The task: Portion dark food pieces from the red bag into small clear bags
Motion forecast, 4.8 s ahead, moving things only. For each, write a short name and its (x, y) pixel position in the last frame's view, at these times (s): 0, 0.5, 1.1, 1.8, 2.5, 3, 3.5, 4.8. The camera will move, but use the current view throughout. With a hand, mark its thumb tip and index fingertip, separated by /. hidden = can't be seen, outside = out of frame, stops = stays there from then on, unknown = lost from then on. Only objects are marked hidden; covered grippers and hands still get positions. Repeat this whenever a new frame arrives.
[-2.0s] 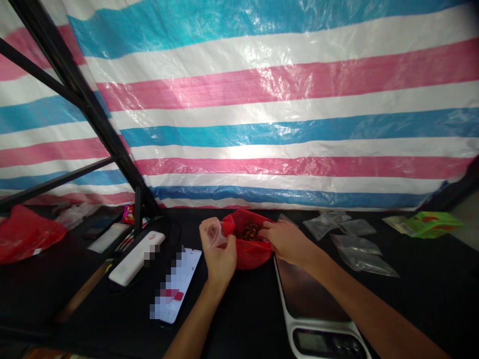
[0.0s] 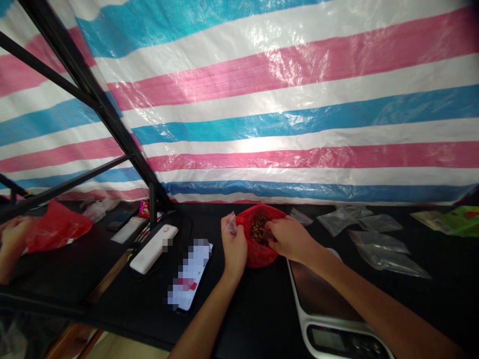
small clear zip bag: (231, 224) (238, 225) (231, 223) (246, 224) (253, 226) (256, 231) (256, 233) (252, 228)
small clear plastic scoop cup: (266, 235) (264, 236) (266, 234) (264, 219) (266, 220) (268, 226) hidden (255, 220)
left hand: (239, 223)/(237, 214) (248, 225)/(247, 218) (243, 223)/(240, 217) (250, 225)/(248, 216) (260, 231)/(258, 211) (267, 237)/(259, 214) (269, 236)/(262, 215) (268, 229)/(264, 224)
right hand: (270, 238)/(268, 235) (270, 238)/(267, 233) (270, 238)/(266, 233) (270, 225)/(265, 221) (274, 226)/(268, 221) (276, 230)/(267, 226) unknown

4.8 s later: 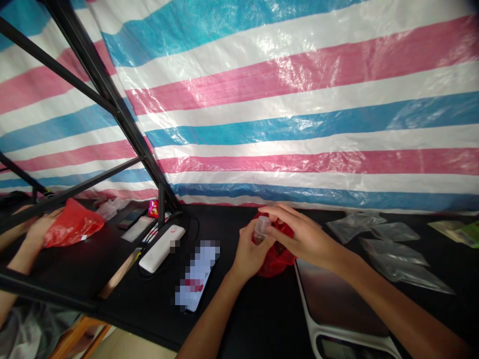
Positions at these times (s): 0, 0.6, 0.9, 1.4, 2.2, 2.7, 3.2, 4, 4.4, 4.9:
small clear zip bag: (259, 232) (257, 231) (242, 228) (251, 232) (248, 230) (249, 228) (255, 233) (250, 230) stops
small clear plastic scoop cup: (263, 224) (270, 217) (271, 229) (278, 229) (279, 235) (282, 234) (283, 243) (276, 240) (275, 239) (273, 239)
left hand: (276, 234)/(271, 228) (268, 229)/(265, 221) (249, 225)/(242, 219) (254, 237)/(255, 230) (256, 236)/(252, 234) (266, 234)/(256, 225) (271, 241)/(267, 229) (266, 235)/(262, 228) (264, 235)/(260, 227) (267, 230)/(261, 226)
right hand: (269, 229)/(257, 218) (275, 221)/(266, 217) (273, 230)/(264, 224) (284, 231)/(274, 227) (282, 240)/(273, 232) (287, 240)/(279, 234) (289, 244)/(278, 239) (278, 241)/(277, 237) (280, 244)/(273, 238) (275, 246)/(271, 241)

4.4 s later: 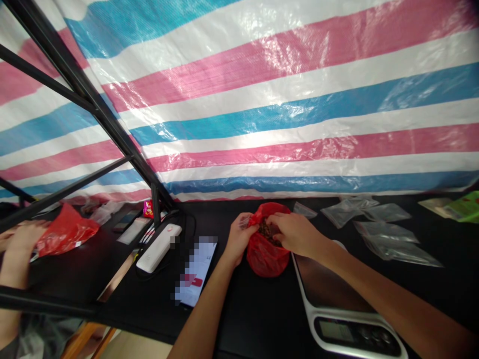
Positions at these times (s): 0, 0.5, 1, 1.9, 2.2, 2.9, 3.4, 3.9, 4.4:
red plastic bag of dark food pieces: (268, 242) (269, 244) (267, 242) (268, 247) (268, 247) (268, 247) (268, 247) (272, 234) (276, 228)
small clear zip bag: (244, 222) (246, 223) (242, 220) (253, 229) (254, 231) (253, 227) (248, 223) (251, 227) (256, 232)
small clear plastic scoop cup: (272, 230) (269, 230) (268, 217) (258, 226) (258, 228) (259, 221) (267, 208) (277, 195) (283, 194)
left hand: (260, 227)/(256, 219) (263, 222)/(257, 218) (256, 218)/(247, 212) (263, 230)/(263, 223) (264, 231)/(265, 223) (266, 225)/(263, 220) (259, 220)/(256, 214) (258, 221)/(256, 220) (265, 228)/(254, 229)
right hand: (277, 234)/(270, 229) (272, 237)/(268, 232) (270, 222)/(264, 215) (264, 229)/(246, 219) (267, 232)/(248, 227) (272, 221)/(251, 211) (271, 210)/(263, 204) (275, 199)/(275, 193) (280, 196)/(281, 189)

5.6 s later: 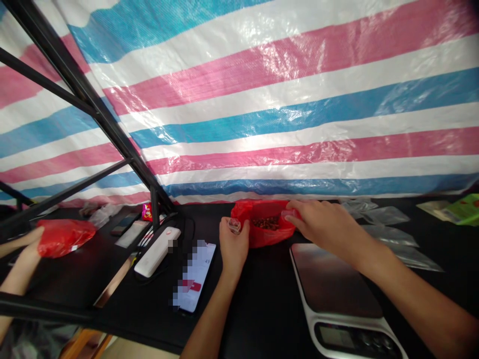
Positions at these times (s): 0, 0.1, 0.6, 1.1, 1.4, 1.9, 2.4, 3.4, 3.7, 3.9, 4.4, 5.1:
small clear zip bag: (234, 226) (237, 225) (243, 229) (255, 234) (258, 237) (254, 233) (246, 230) (255, 232) (245, 228) (245, 227) (248, 229) (260, 225)
small clear plastic scoop cup: (289, 214) (287, 216) (278, 226) (279, 224) (270, 225) (269, 229) (269, 225) (266, 222) (268, 225) hidden hidden hidden
left hand: (243, 221)/(237, 225) (246, 223)/(239, 226) (247, 234)/(242, 227) (251, 231)/(253, 231) (254, 238)/(259, 235) (260, 233)/(260, 230) (257, 227)/(251, 226) (266, 231)/(260, 220) (256, 223)/(244, 211) (258, 226)/(241, 210) (260, 230)/(244, 212) (264, 231)/(262, 220)
right hand: (289, 214)/(289, 211) (290, 211)/(289, 207) (280, 227)/(275, 226) (284, 226)/(277, 223) (277, 226)/(269, 224) (274, 232)/(264, 227) (275, 230)/(267, 224) (268, 225)/(259, 222) (268, 222)/(258, 208) (257, 239)/(249, 232) (258, 239)/(258, 240) (269, 216)/(262, 213)

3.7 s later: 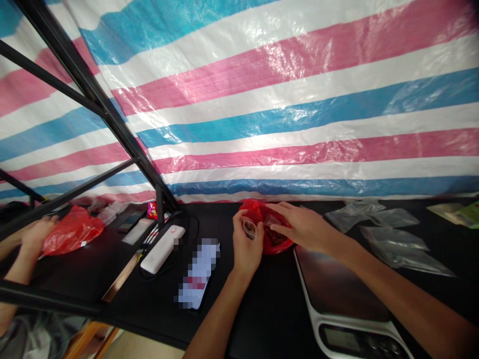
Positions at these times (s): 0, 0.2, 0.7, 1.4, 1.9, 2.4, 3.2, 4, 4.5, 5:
small clear zip bag: (249, 228) (250, 227) (252, 230) (264, 226) (317, 259) (339, 281) (338, 282) (316, 267) (297, 253) (292, 250)
left hand: (260, 223)/(248, 212) (263, 227)/(245, 210) (264, 230)/(249, 213) (268, 231)/(267, 221) (247, 223)/(253, 220) (280, 251)/(285, 242) (267, 249)/(279, 231) (286, 247)/(288, 240) (285, 240)/(287, 243) (281, 241)/(285, 244)
right hand: (272, 222)/(263, 209) (262, 239)/(253, 232) (263, 239)/(263, 240) (274, 216)/(267, 213) (303, 232)/(307, 239) (324, 224)/(319, 230) (327, 239)/(314, 245) (306, 238)/(304, 244) (299, 237)/(295, 227) (301, 237)/(300, 227)

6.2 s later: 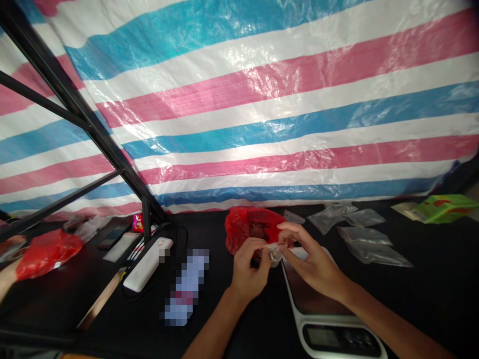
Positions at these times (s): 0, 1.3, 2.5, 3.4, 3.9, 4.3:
small clear zip bag: (274, 254) (275, 257) (305, 217) (293, 223) stops
small clear zip bag: (323, 220) (323, 220) hidden (323, 218) (325, 209) (286, 252)
left hand: (266, 250)/(271, 250) (268, 248)/(271, 249) (260, 243)/(263, 231) (252, 238)/(261, 236) (266, 250)/(269, 239) (274, 251)/(275, 238)
right hand: (280, 244)/(277, 230) (277, 247)/(275, 233) (311, 213)/(311, 208) (311, 223)/(301, 214) (321, 210)/(317, 205) (274, 248)/(271, 243)

